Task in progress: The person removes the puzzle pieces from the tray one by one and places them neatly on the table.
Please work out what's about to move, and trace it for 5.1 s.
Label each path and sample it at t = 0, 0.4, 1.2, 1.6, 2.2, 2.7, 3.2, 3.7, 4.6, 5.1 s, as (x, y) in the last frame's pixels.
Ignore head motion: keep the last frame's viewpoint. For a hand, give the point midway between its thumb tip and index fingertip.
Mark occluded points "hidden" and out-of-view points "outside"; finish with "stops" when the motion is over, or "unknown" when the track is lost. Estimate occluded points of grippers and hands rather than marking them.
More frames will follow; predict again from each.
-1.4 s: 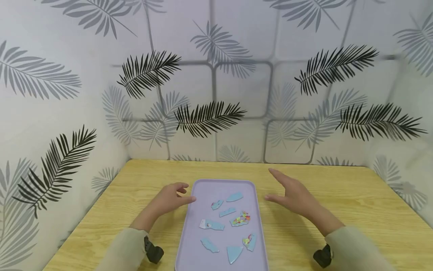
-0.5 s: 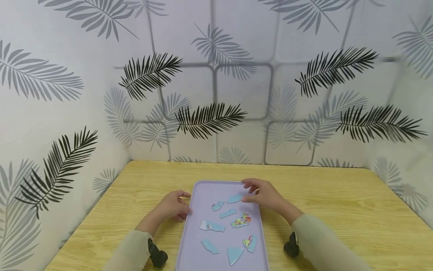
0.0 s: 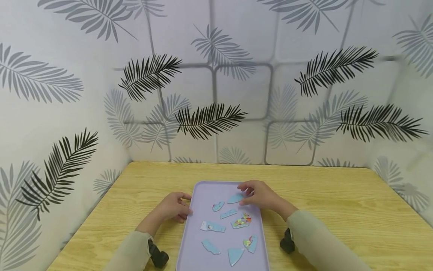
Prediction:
plain light blue leaf-shaped puzzle piece: (235, 199) (235, 199) (234, 200) (234, 201) (234, 201) (235, 196) (242, 188) (256, 182) (270, 180) (273, 179)
right hand: (238, 191) (236, 193) (236, 194) (237, 195) (237, 195) (239, 191) (245, 184) (257, 179) (271, 173) (274, 171)

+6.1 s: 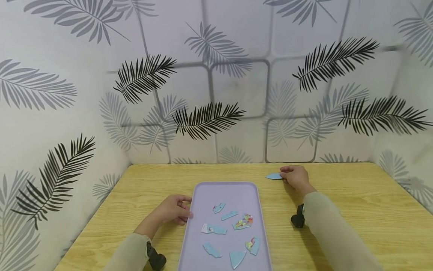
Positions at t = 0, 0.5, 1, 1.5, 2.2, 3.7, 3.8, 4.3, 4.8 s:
right hand: (276, 169) (277, 169) (276, 169) (265, 174) (253, 189) (245, 213) stops

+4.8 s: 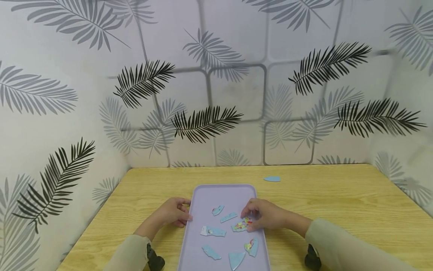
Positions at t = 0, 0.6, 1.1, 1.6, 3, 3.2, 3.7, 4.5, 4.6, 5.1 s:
blue puzzle piece with colorful print: (242, 225) (243, 225) (244, 224) (248, 215) (275, 188) stops
right hand: (244, 217) (244, 216) (245, 214) (249, 207) (273, 183) stops

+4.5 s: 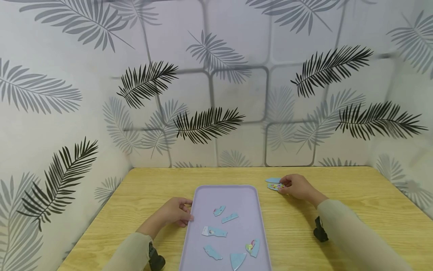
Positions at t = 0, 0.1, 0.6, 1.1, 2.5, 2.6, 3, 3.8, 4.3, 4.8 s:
right hand: (275, 183) (275, 183) (275, 184) (275, 184) (252, 188) (249, 190) (238, 200) (231, 209) stops

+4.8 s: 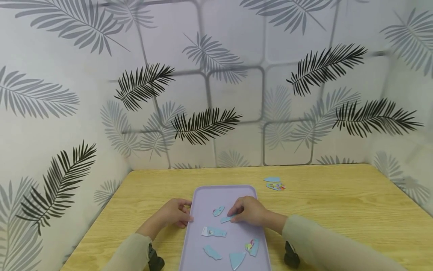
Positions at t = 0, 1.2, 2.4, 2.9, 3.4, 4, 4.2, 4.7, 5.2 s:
narrow light blue strip puzzle piece: (228, 219) (245, 201) (277, 195) stops
right hand: (230, 212) (246, 196) (274, 192) stops

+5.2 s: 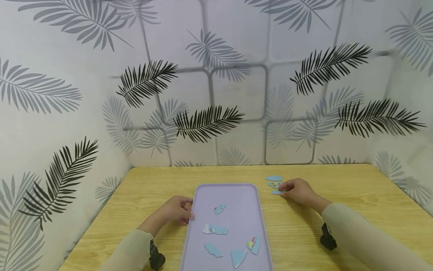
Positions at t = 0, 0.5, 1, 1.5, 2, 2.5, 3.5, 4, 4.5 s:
right hand: (276, 188) (270, 186) (255, 187) (240, 189) (228, 195) (223, 198) (220, 203) stops

